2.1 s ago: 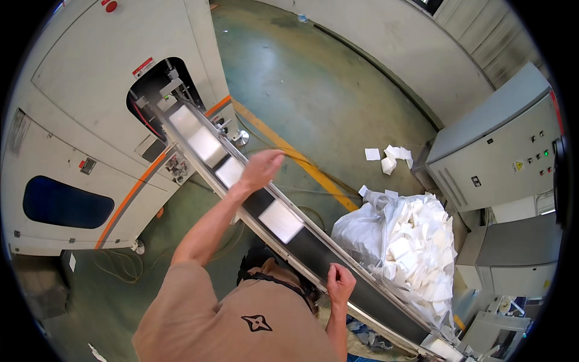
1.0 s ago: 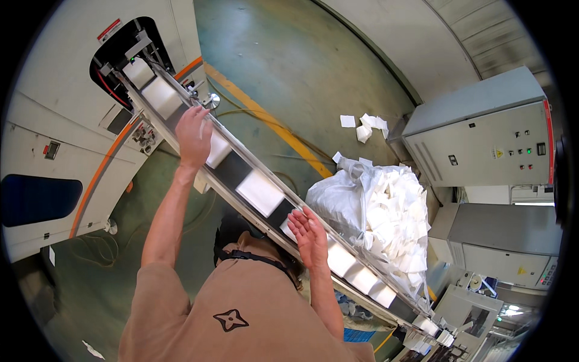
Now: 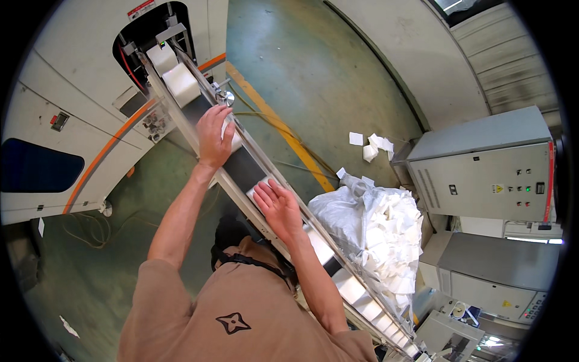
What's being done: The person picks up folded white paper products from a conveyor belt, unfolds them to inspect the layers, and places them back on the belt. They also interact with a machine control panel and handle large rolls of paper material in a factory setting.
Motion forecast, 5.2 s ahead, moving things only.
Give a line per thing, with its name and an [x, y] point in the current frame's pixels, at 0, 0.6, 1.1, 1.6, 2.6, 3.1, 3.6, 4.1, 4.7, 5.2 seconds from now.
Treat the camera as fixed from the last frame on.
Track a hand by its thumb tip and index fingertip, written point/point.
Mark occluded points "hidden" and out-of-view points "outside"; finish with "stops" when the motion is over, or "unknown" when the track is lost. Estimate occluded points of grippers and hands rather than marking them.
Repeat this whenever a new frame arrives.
stack of folded white paper tissues: hidden [282, 219] [349, 292] [365, 260] [333, 215] [326, 229] [325, 241] [328, 241] [330, 236] [326, 235]
left hand: [231, 123]/[230, 108] [231, 124]/[230, 110] [225, 121]/[225, 108] [331, 262]/[345, 241] [313, 234]/[308, 203] [292, 248]/[291, 218] [285, 258]/[290, 232] [289, 252]/[293, 230] [290, 248]/[293, 227] [295, 242]/[296, 222]
right hand: [280, 187]/[268, 181] [293, 224]/[296, 218] [358, 294]/[367, 292] [385, 277]/[377, 262] [344, 246]/[359, 227] [361, 238]/[359, 209] [363, 239]/[351, 214] [364, 239]/[353, 215] [365, 238]/[360, 212] [355, 248]/[364, 219]

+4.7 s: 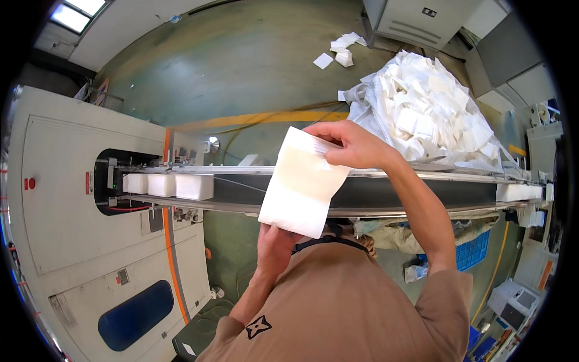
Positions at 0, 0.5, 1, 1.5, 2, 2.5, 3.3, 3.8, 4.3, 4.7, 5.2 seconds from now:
stack of folded white paper tissues: [301, 184] [292, 188] [289, 199] [295, 218] [297, 222] [294, 228] [297, 186] [301, 189] [288, 197] [287, 214] [302, 223]
left hand: [274, 226]/[279, 201] [278, 216]/[278, 196] [276, 177]/[296, 169] [300, 200]/[313, 189] [298, 209]/[313, 208] [294, 201]/[312, 200] [292, 208]/[300, 172] [291, 211]/[293, 180] [266, 191]/[291, 175] [280, 193]/[299, 189] [296, 209]/[311, 207]
right hand: [329, 157]/[304, 139] [322, 177]/[294, 147] [318, 239]/[292, 223] [321, 219]/[292, 210] [305, 186]/[282, 182] [317, 206]/[286, 201] [315, 219]/[312, 200] [317, 211]/[316, 193] [338, 227]/[313, 219] [325, 212]/[300, 211] [310, 182]/[293, 181]

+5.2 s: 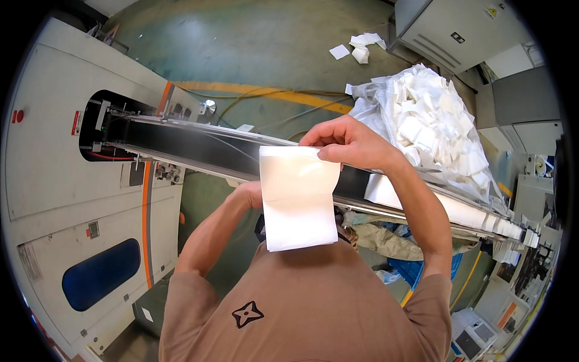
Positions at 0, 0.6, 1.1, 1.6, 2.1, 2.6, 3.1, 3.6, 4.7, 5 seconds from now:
stack of folded white paper tissues: [299, 199] [301, 202] [302, 198] [319, 172] [338, 189] [359, 191] [313, 182] [351, 186] hidden hidden
left hand: [294, 184]/[308, 185] [302, 188]/[314, 189] [300, 185]/[314, 186] [295, 154]/[303, 139] [324, 190]/[310, 156] [340, 190]/[325, 150] [302, 176]/[290, 141] [254, 162]/[255, 143] [259, 211]/[264, 198] [225, 252]/[236, 242]
right hand: [324, 157]/[304, 152] [321, 153]/[303, 153] [330, 169]/[312, 160] [323, 187]/[333, 157] [357, 188]/[367, 163] [377, 197]/[393, 164] [331, 188]/[341, 161] [359, 188]/[378, 178] [364, 177]/[365, 170] [269, 240]/[269, 237]

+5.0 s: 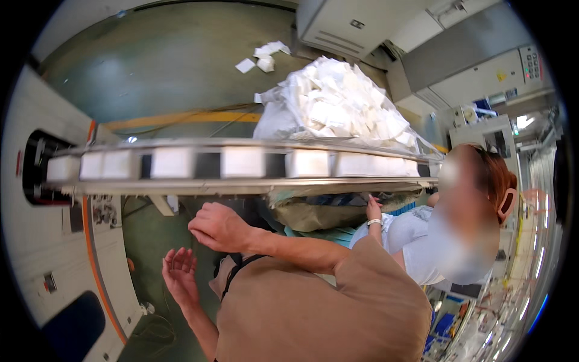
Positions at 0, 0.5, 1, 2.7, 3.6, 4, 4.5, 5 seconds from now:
left hand: [164, 263]/[173, 251] [185, 358]/[187, 353] outside outside unknown
right hand: [197, 232]/[197, 229] [227, 253]/[232, 249] [152, 310]/[154, 307] [91, 358]/[93, 358] unknown

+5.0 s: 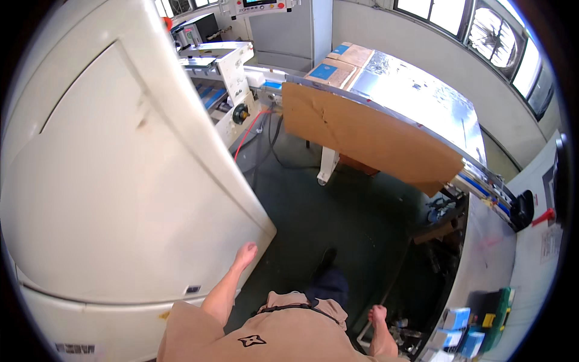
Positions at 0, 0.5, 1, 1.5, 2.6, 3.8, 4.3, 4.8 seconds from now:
left hand: [256, 248]/[256, 247] [267, 213]/[267, 212] [255, 153]/[254, 155] [250, 152]/[247, 156] [212, 116]/[201, 108] [330, 272]/[330, 276] [316, 353]/[319, 351] outside
right hand: [375, 304]/[374, 304] [352, 186]/[350, 187] [300, 113]/[298, 115] [252, 59]/[248, 58] [227, 54]/[225, 57] [304, 221]/[299, 223] [252, 313]/[239, 311] outside

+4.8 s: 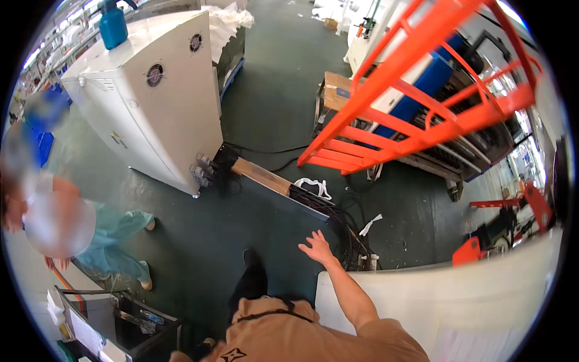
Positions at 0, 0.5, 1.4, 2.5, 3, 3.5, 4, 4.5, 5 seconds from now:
left hand: [227, 329]/[226, 332] [215, 119]/[210, 119] [274, 33]/[275, 34] [327, 21]/[326, 22] [345, 23]/[345, 26] [354, 30]/[353, 32] [356, 27]/[356, 28] stops
right hand: [300, 250]/[311, 234] [298, 168]/[306, 175] [314, 102]/[314, 109] [330, 36]/[329, 37] [353, 29]/[351, 29] stops

